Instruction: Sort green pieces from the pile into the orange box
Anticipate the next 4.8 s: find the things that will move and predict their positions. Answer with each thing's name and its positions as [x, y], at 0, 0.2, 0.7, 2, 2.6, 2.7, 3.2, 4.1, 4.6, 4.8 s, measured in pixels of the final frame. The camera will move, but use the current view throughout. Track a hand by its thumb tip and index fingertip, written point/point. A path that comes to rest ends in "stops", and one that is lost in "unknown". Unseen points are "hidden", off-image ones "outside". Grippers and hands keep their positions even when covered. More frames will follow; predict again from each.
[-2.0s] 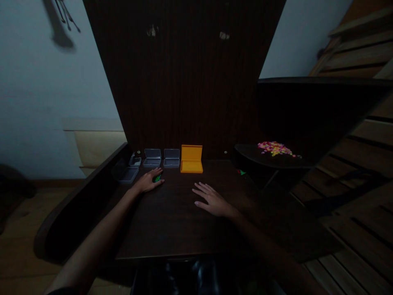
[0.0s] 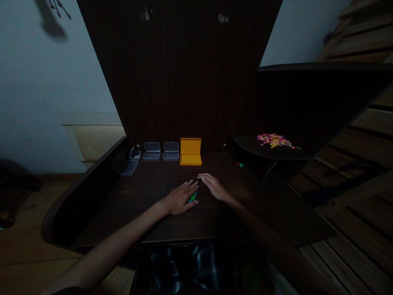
orange hinged box: [190, 152] [190, 152] [190, 152] [190, 152] [191, 153] [191, 155] [191, 162] stops
left hand: [198, 204]/[201, 186] [200, 206]/[202, 186] [202, 210]/[204, 188] [183, 174]/[185, 164] [183, 174]/[185, 166] [183, 173]/[185, 167] [183, 177]/[186, 176] [183, 179]/[187, 178] [182, 179]/[186, 179] [185, 184]/[190, 182]
right hand: [203, 178]/[195, 179] [203, 177]/[196, 178] [204, 177]/[196, 178] [204, 152]/[203, 153] [200, 150]/[198, 152] [200, 151]/[198, 153] [200, 156]/[198, 159] [200, 159]/[198, 161] [207, 164]/[205, 166] [201, 180]/[201, 183]

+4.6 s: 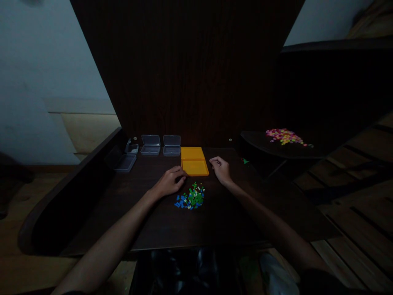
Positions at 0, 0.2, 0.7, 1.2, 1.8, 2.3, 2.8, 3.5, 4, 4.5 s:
small green piece: hidden hidden hidden hidden hidden [201, 185] [203, 172] [199, 168] [197, 167] hidden
left hand: [185, 178]/[189, 178] [188, 183]/[193, 181] [189, 186]/[195, 187] [188, 185]/[193, 186] [190, 186]/[192, 188] [193, 178]/[193, 181] [186, 170]/[186, 172] [186, 168]/[185, 171] [185, 166]/[183, 166] [186, 168]/[182, 165]
right hand: [212, 160]/[209, 162] [205, 179]/[205, 181] [206, 188]/[203, 187] [204, 189]/[203, 188] [203, 190]/[202, 188] [202, 188]/[202, 189] [204, 172]/[203, 174] [201, 169]/[199, 169] [199, 182]/[194, 182] [199, 176]/[197, 177]

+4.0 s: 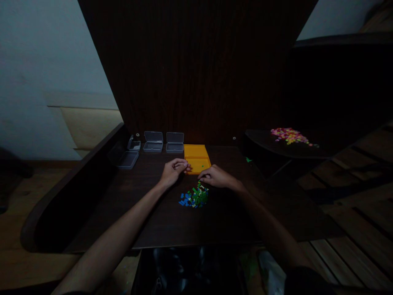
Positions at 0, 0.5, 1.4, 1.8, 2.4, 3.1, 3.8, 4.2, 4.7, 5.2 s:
small green piece: hidden hidden [195, 170] [194, 170] [196, 169] [201, 165] hidden hidden hidden hidden
small green piece: hidden hidden hidden hidden hidden hidden hidden [198, 185] [201, 170] [204, 164]
left hand: [190, 164]/[187, 164] [190, 166]/[186, 163] [191, 174]/[194, 162] [191, 173]/[193, 162] [194, 173]/[193, 165] [197, 187]/[200, 188] [193, 187]/[197, 186] stops
right hand: [202, 180]/[197, 181] [203, 174]/[200, 175] [198, 172]/[195, 172] [195, 172]/[193, 172] [199, 169]/[196, 168] [204, 166]/[202, 166] [204, 176]/[199, 176] [203, 185]/[198, 185] [203, 171]/[200, 172] [206, 164]/[205, 164]

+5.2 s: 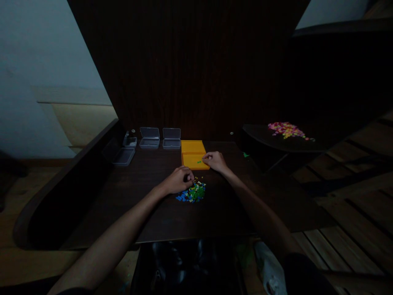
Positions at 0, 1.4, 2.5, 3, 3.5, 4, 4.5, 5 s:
small green piece: hidden hidden hidden hidden hidden [189, 181] [188, 164] [189, 165]
left hand: [191, 181]/[193, 182] [189, 165]/[188, 166] [188, 184]/[193, 185] [188, 188]/[192, 188] [187, 189]/[191, 189] [192, 184]/[191, 185] [189, 167]/[186, 163] [189, 168]/[185, 159]
right hand: [204, 160]/[202, 160] [191, 167]/[190, 166] [196, 162]/[194, 161] [199, 161]/[195, 159] [197, 160]/[193, 162] [198, 161]/[193, 163] [193, 164]/[191, 166] [190, 167]/[189, 165]

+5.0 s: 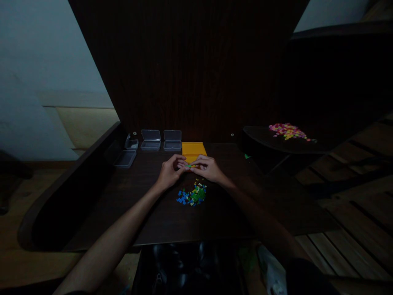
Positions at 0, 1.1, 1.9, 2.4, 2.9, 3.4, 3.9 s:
small green piece: [189, 166] [199, 161] hidden hidden hidden hidden hidden
small green piece: hidden hidden [195, 187] [192, 168] [196, 164] [195, 160] [199, 163]
left hand: [190, 170]/[185, 160] [196, 190]/[199, 187] [195, 187]/[196, 189] [191, 168]/[192, 168] [188, 171]/[190, 166] [187, 171]/[190, 169] [188, 173]/[191, 173]
right hand: [190, 169]/[189, 167] [202, 161]/[201, 159] [201, 160]/[198, 160] [193, 168]/[193, 170] [197, 164]/[195, 165] [194, 160]/[193, 159] [202, 166]/[199, 166]

